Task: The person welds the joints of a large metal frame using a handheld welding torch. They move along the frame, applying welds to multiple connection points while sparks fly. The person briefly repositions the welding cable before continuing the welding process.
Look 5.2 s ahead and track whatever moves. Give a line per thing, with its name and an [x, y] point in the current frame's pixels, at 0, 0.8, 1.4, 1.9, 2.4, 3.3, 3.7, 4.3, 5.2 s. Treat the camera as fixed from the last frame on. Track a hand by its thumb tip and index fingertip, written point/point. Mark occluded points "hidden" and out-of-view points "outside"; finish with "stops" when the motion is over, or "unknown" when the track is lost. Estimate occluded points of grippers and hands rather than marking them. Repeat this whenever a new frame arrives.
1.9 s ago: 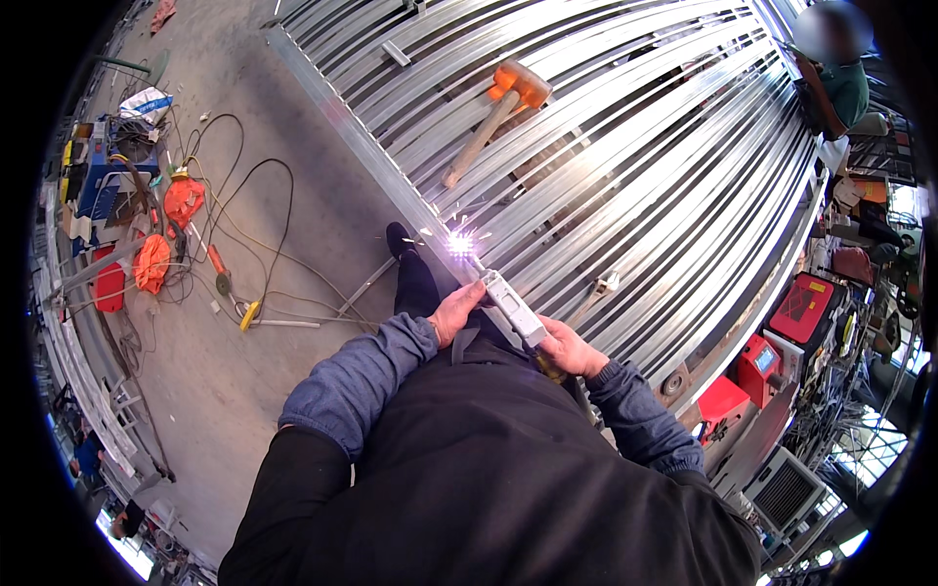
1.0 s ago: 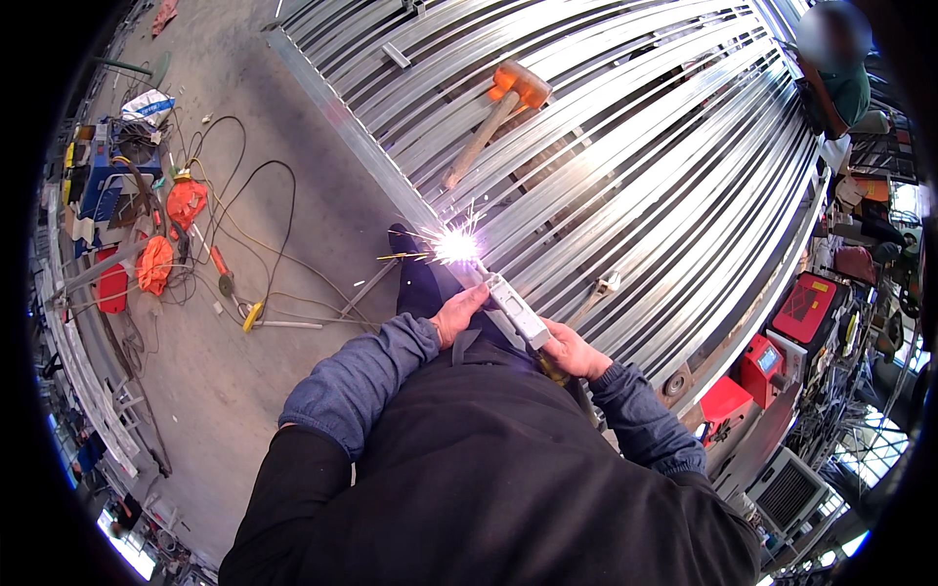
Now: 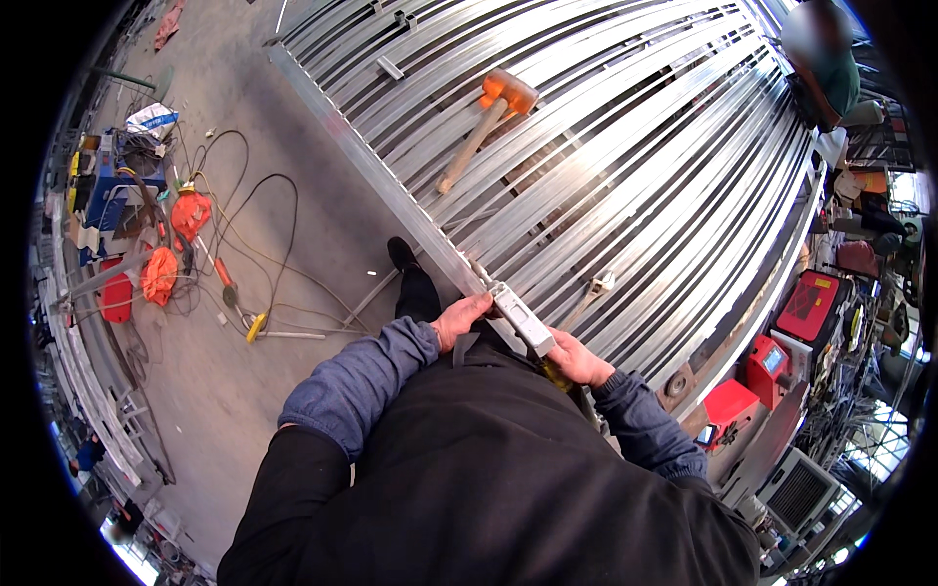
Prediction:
silver welding torch with yellow grip: [520, 316] [610, 317] [568, 328] [591, 368] [521, 298] [427, 241] [411, 201] [411, 185] [433, 206]
left hand: [488, 294]/[511, 301] [537, 422]/[555, 407] [429, 380]/[456, 347] [488, 397]/[491, 365] [420, 297]/[440, 282] [341, 213]/[355, 199] [332, 170]/[352, 163] [335, 148]/[351, 143] [367, 172]/[372, 166]
right hand: [539, 345]/[523, 329] [597, 375]/[580, 324] [500, 365]/[520, 339] [553, 382]/[569, 351] [493, 321]/[506, 295] [398, 247]/[410, 234] [384, 195]/[396, 189] [384, 176]/[397, 170] [413, 198]/[414, 197]

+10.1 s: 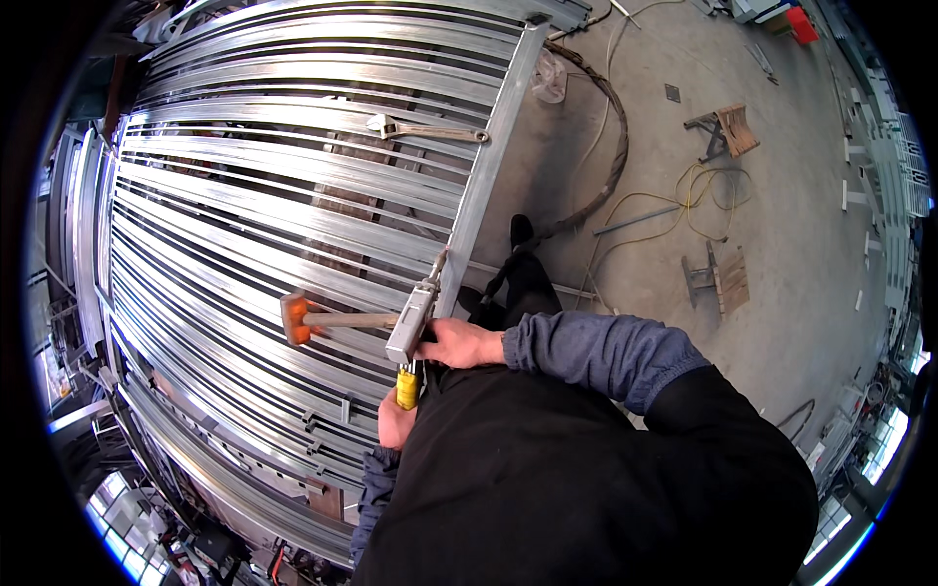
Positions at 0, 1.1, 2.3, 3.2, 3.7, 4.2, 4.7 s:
right hand: [413, 352]/[414, 345] [412, 352]/[413, 345] [411, 346]/[410, 330] [419, 337]/[423, 326] stops

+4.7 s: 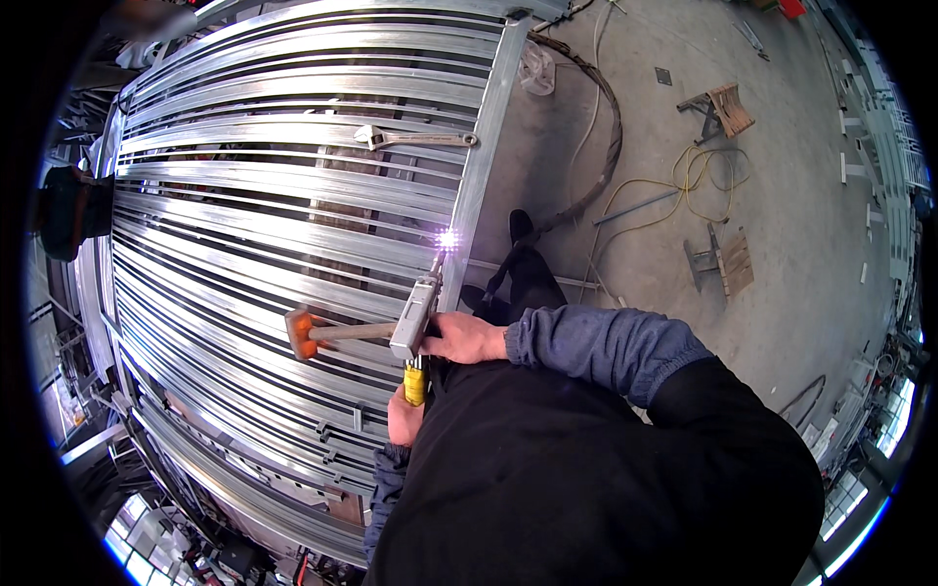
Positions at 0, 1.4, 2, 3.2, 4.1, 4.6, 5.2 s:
silver welding torch with yellow grip: [415, 316] [421, 298] [419, 299] [419, 301] [418, 305] [421, 284] [423, 274]
left hand: [430, 393]/[423, 383] [437, 378]/[428, 369] [437, 377]/[428, 365] [437, 380]/[428, 368] [435, 385]/[427, 374] [441, 371]/[431, 359] [445, 360]/[436, 349]
right hand: [420, 346]/[423, 331] [426, 325]/[427, 314] [425, 324]/[427, 313] [423, 327]/[428, 314] [423, 331]/[428, 318] [427, 311]/[429, 295] [429, 300]/[431, 287]

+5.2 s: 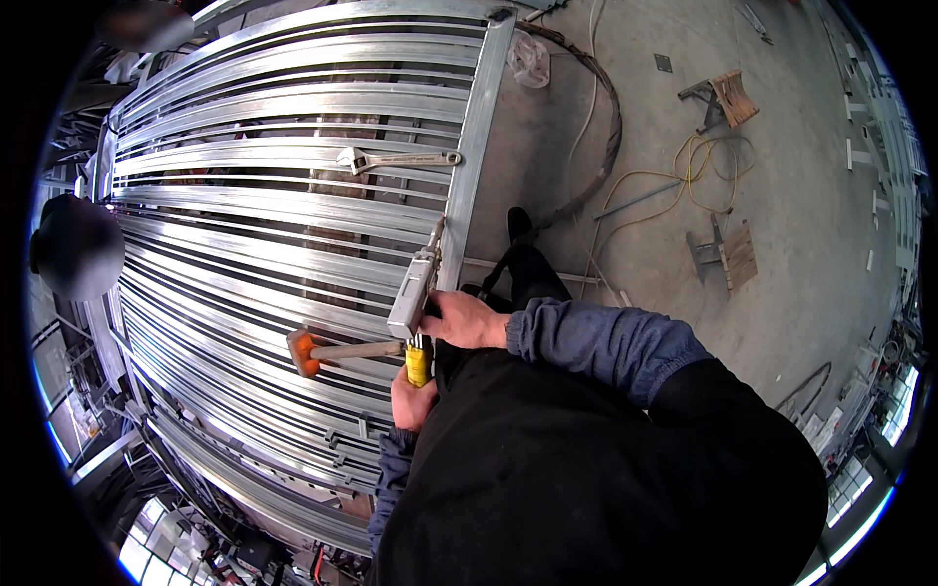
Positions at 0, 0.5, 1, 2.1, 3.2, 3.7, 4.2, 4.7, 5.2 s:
right hand: [418, 324]/[421, 308] [416, 324]/[422, 310] [415, 324]/[421, 310] [416, 327]/[422, 312] [419, 308]/[425, 293] stops

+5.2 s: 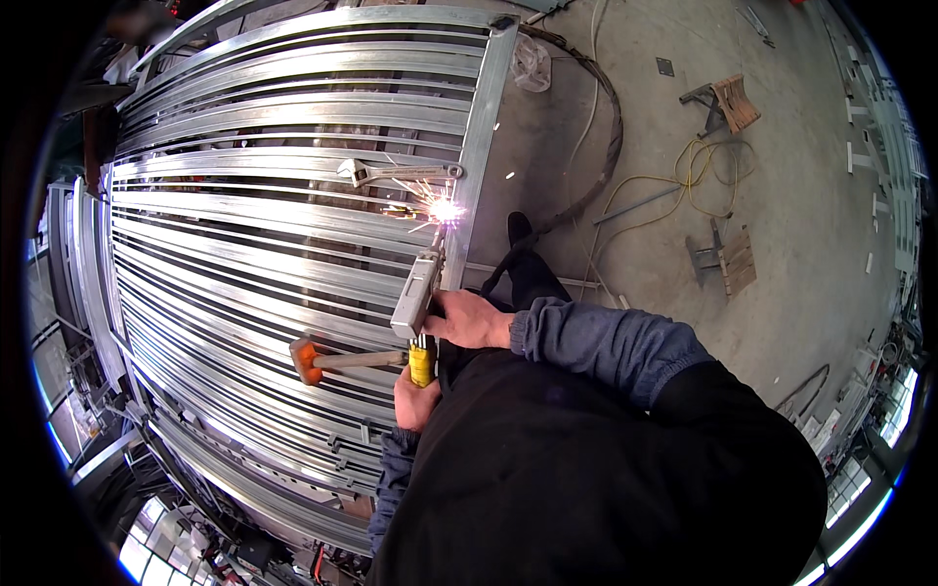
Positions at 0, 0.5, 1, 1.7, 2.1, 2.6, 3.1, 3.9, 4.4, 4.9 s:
silver welding torch with yellow grip: [416, 294] [416, 296] [422, 274] stops
left hand: [440, 376]/[433, 364] [440, 378]/[432, 366] [448, 357]/[439, 344] stops
right hand: [421, 324]/[427, 309] [421, 327]/[428, 311] [428, 301]/[433, 287] stops

